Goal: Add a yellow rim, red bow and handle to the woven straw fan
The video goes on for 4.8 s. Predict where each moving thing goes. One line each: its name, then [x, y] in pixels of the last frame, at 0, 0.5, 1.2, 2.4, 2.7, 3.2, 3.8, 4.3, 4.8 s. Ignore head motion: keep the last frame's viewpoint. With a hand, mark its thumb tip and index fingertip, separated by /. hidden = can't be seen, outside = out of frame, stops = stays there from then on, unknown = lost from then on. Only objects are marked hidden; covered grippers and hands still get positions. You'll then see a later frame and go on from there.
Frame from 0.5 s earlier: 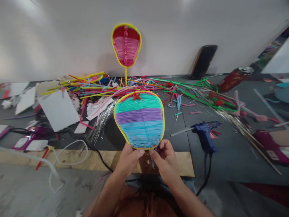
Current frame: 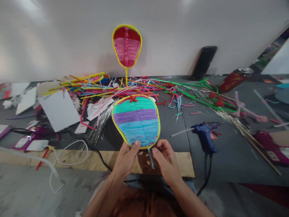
green, purple and blue striped fan with yellow rim and red bow: [137, 121] [136, 121] [131, 119] [137, 124] [143, 128] [143, 130] stops
left hand: [138, 140]/[140, 130] [141, 143]/[143, 136] [136, 136]/[134, 126] [133, 137]/[137, 135] [139, 143]/[139, 142] [148, 167]/[133, 149] [150, 175]/[136, 159] [129, 154]/[127, 141] [116, 145]/[112, 136]
right hand: [154, 147]/[158, 148] [151, 148]/[159, 148] [149, 149]/[151, 145] [202, 146]/[197, 147] [196, 149]/[190, 151] [168, 163]/[168, 168] [151, 174]/[152, 180] [185, 146]/[192, 161] [184, 108]/[184, 108]

